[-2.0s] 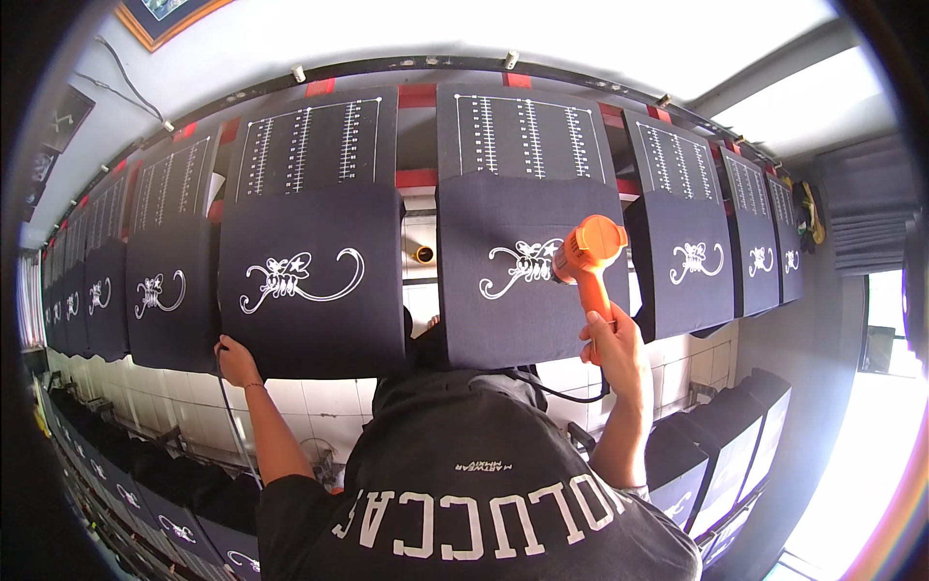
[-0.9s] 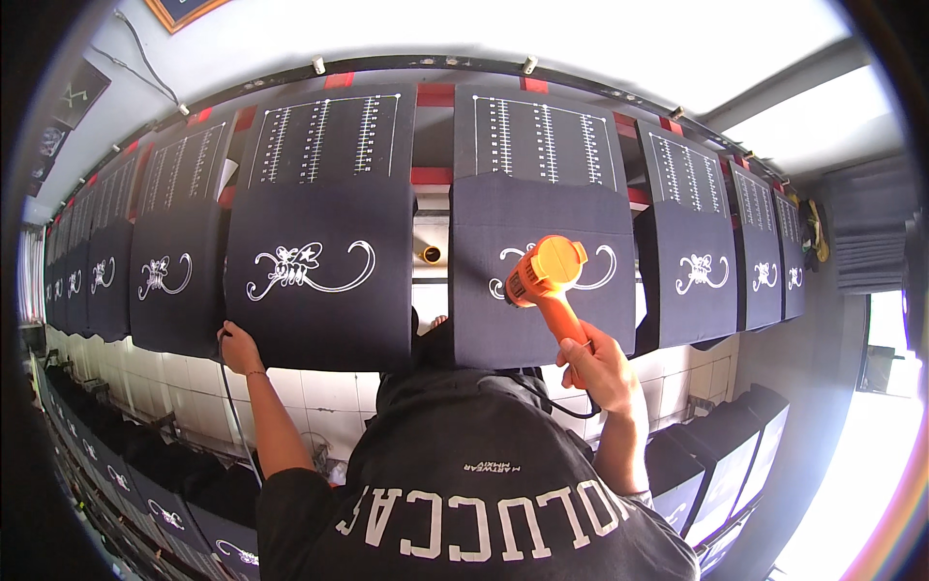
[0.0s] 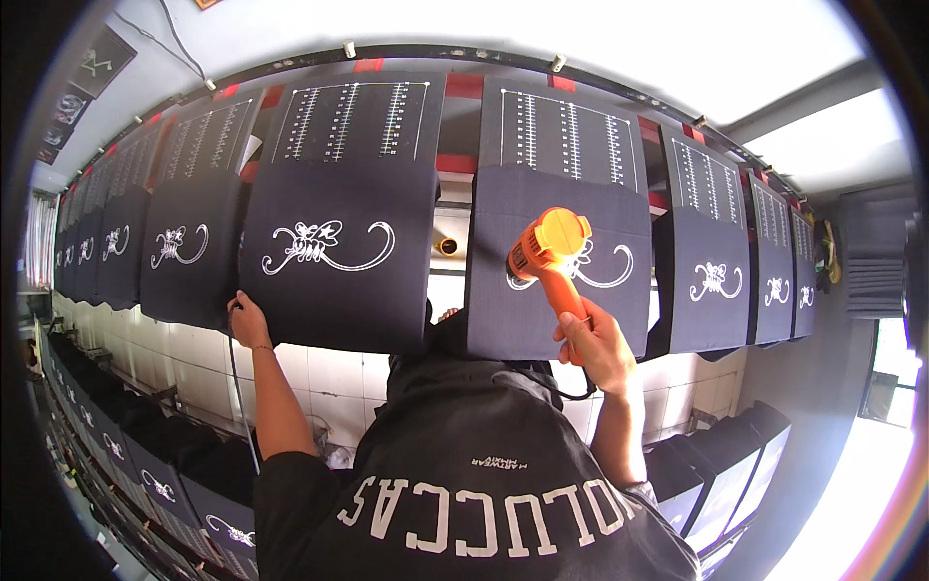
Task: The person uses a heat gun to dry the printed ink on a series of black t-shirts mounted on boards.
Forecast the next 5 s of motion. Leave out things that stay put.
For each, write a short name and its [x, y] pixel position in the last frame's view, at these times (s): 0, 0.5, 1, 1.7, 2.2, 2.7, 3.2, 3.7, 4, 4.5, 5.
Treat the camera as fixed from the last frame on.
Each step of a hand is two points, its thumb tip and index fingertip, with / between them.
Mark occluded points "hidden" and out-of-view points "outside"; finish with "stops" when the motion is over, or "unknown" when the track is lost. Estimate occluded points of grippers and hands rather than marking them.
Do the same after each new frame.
orange heat gun: [550, 253] [554, 264] [546, 257] [361, 197] [374, 196] [384, 202] [387, 217] [381, 236] [374, 242] [357, 251] [333, 249]
black power cord: [231, 322] [222, 370] [184, 366] [163, 331] stops
left hand: [236, 291]/[236, 300] [218, 349]/[223, 350] [182, 349]/[194, 351] [159, 309]/[174, 317] stops
right hand: [565, 314]/[557, 309] [572, 325]/[562, 321] [546, 320]/[542, 311] [351, 254]/[366, 260] [358, 252]/[375, 253] [370, 260]/[385, 257] [372, 276]/[389, 274] [367, 297]/[380, 297] [357, 306]/[372, 303] [345, 314]/[359, 310] [321, 311]/[336, 311]

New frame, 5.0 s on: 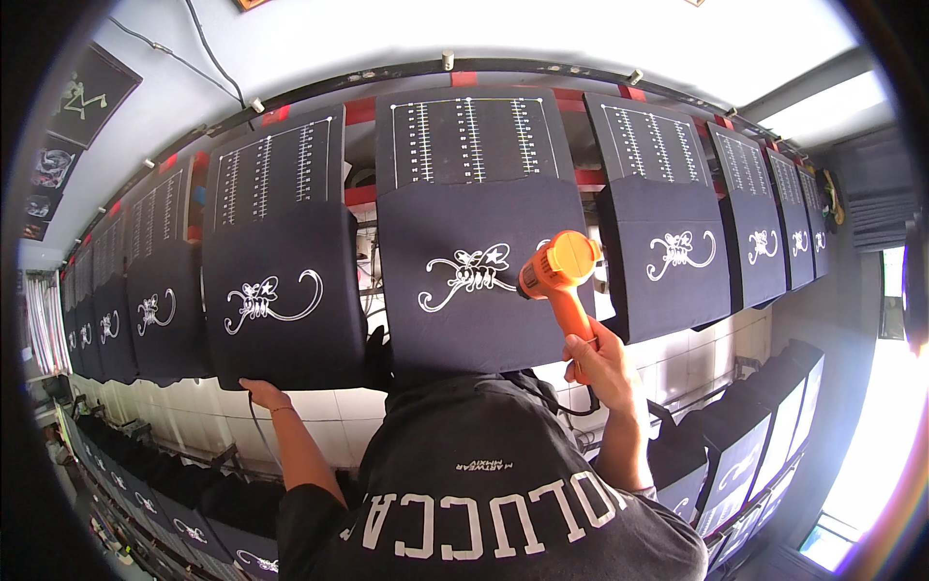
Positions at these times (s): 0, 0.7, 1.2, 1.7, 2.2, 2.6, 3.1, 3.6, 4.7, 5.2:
orange heat gun: [559, 275] [526, 259] [520, 231] [533, 225] [520, 237] [533, 248] [492, 237] [472, 234] [517, 270] [500, 268]
black power cord: [250, 401] [215, 403] [202, 375] [210, 370] [210, 371] [210, 370] [216, 371] [232, 375] stops
left hand: [240, 379]/[257, 377] [214, 382]/[214, 388] [206, 351]/[210, 356] [211, 346]/[219, 357] [211, 347]/[219, 356] [211, 347]/[218, 355] [214, 349]/[207, 357] [227, 347]/[214, 359] stops
right hand: [571, 335]/[567, 331] [538, 320]/[536, 317] [527, 288]/[526, 287] [538, 279]/[536, 280] [528, 294]/[528, 292] [537, 305]/[538, 302] [505, 296]/[505, 292] [492, 292]/[493, 286] [537, 327]/[536, 323] [525, 325]/[522, 318]

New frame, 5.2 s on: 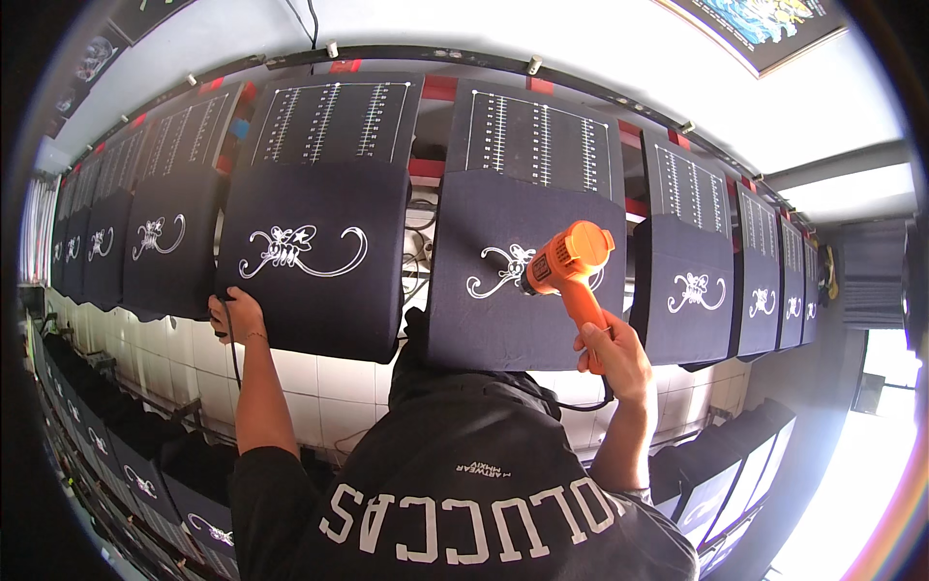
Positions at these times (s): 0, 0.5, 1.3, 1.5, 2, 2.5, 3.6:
orange heat gun: [569, 267] [560, 266] [546, 238] [535, 231] [518, 233] [546, 237] [581, 277]
black power cord: [228, 320] [228, 319] [230, 320] [227, 320] [210, 309] stops
left hand: [230, 291]/[212, 298] [229, 291]/[212, 298] [230, 292]/[213, 298] [228, 291]/[213, 294] [215, 285]/[218, 297] [213, 276]/[223, 287] [213, 274]/[223, 287]
right hand: [586, 324]/[577, 318] [573, 328]/[568, 316] [557, 298]/[551, 295] [547, 290]/[543, 293] [528, 296]/[526, 295] [547, 296]/[545, 291] [578, 329]/[574, 322]

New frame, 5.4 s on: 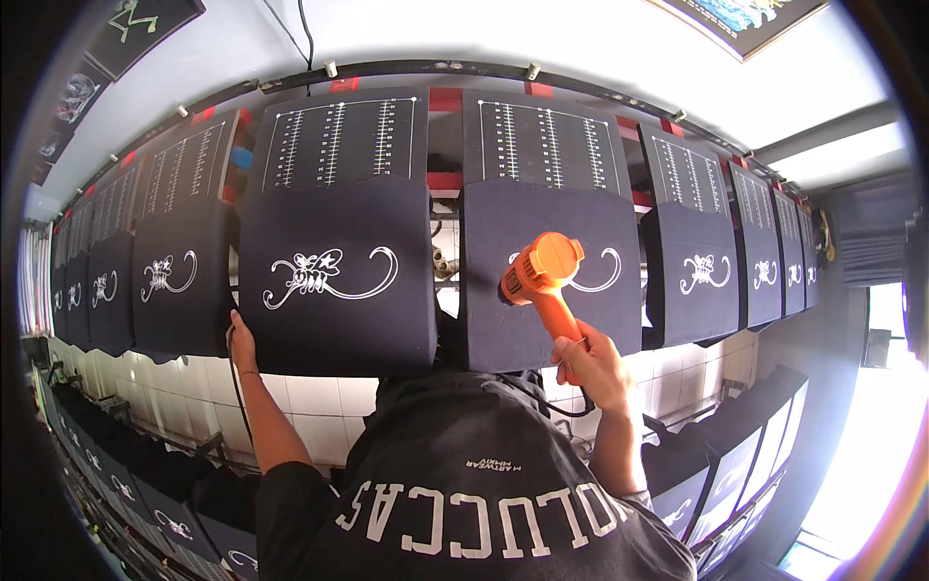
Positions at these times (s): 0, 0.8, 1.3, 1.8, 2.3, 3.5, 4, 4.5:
orange heat gun: [543, 279] [543, 280] [547, 278] [378, 228] [358, 229] [390, 261] [372, 279] [350, 286]
black power cord: [229, 344] [225, 381] [193, 400] [169, 367] stops
left hand: [233, 308]/[242, 321] [222, 356]/[230, 355] [189, 385]/[195, 384] [160, 348]/[177, 347] [160, 350]/[178, 346] [158, 348]/[176, 352] stops
right hand: [557, 340]/[552, 336] [564, 339]/[556, 334] [549, 344]/[545, 333] [373, 291]/[386, 306] [355, 290]/[369, 305] [382, 327]/[392, 337] [367, 349]/[379, 353] [349, 357]/[359, 361]

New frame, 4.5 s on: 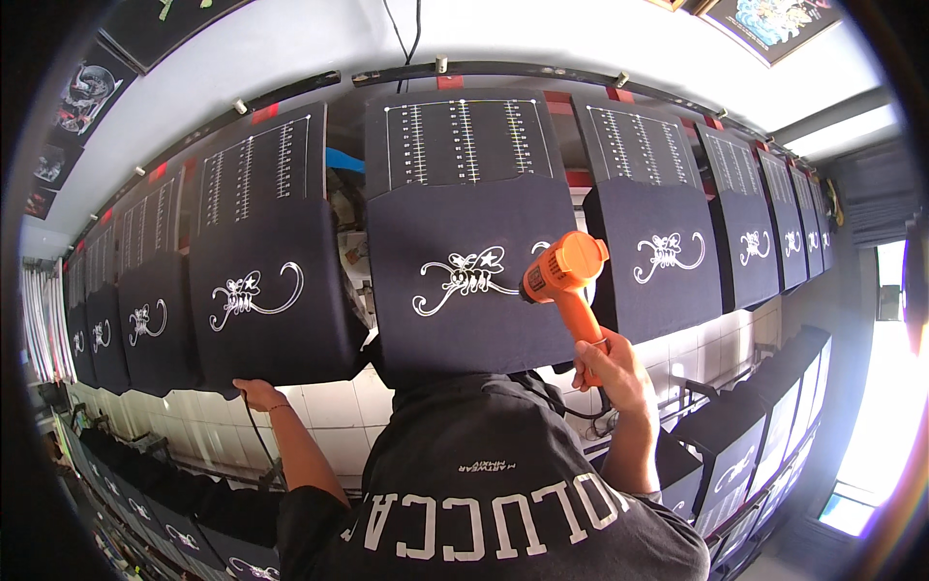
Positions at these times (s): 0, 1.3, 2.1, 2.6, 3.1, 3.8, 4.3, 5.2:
orange heat gun: [565, 277] [507, 263] [517, 231] [522, 230] [509, 241] [485, 243] [465, 235] [421, 253]
black power cord: [245, 399] [226, 402] [207, 386] [206, 386] [207, 385] [211, 375] stops
left hand: [232, 382]/[250, 384] [216, 383]/[224, 389] [201, 365]/[210, 371] [201, 366]/[211, 373] [205, 368]/[208, 371] [204, 360]/[202, 360] [210, 355]/[201, 356] [210, 352]/[202, 357]
right hand: [580, 342]/[576, 346] [517, 332]/[517, 335] [518, 293]/[521, 307] [524, 290]/[527, 303] [513, 306]/[516, 314] [498, 308]/[503, 315] [487, 297]/[490, 306] [443, 316]/[452, 321]

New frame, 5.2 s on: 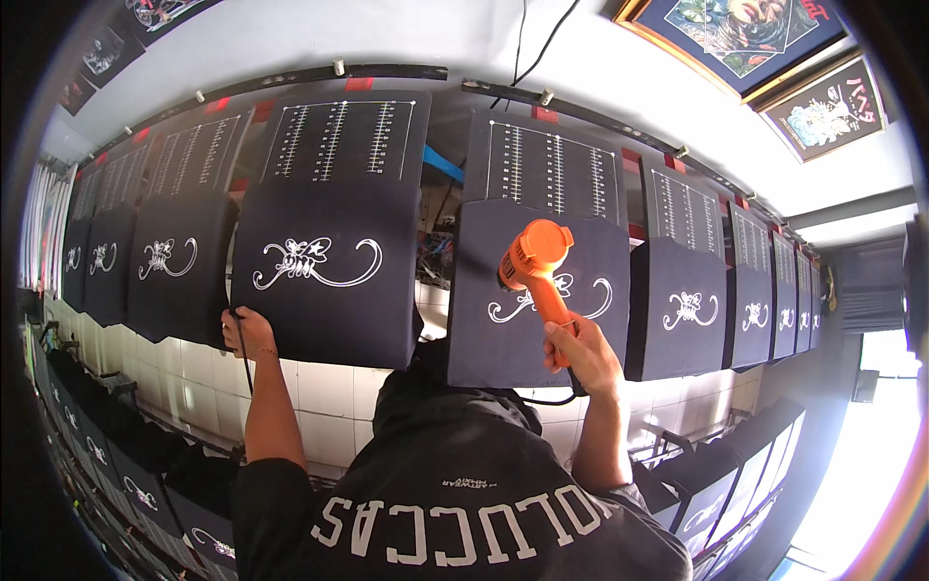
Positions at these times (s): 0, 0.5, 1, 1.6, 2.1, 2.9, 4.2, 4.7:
orange heat gun: [536, 266] [543, 262] [571, 276] [590, 293] [586, 294] [556, 286] [528, 309] [524, 298]
right hand: [548, 323]/[546, 330] [555, 321]/[552, 328] [580, 332]/[576, 338] [597, 348]/[593, 355] [592, 352]/[587, 358] [567, 347]/[564, 349] [528, 371]/[524, 375] [520, 358]/[519, 364]

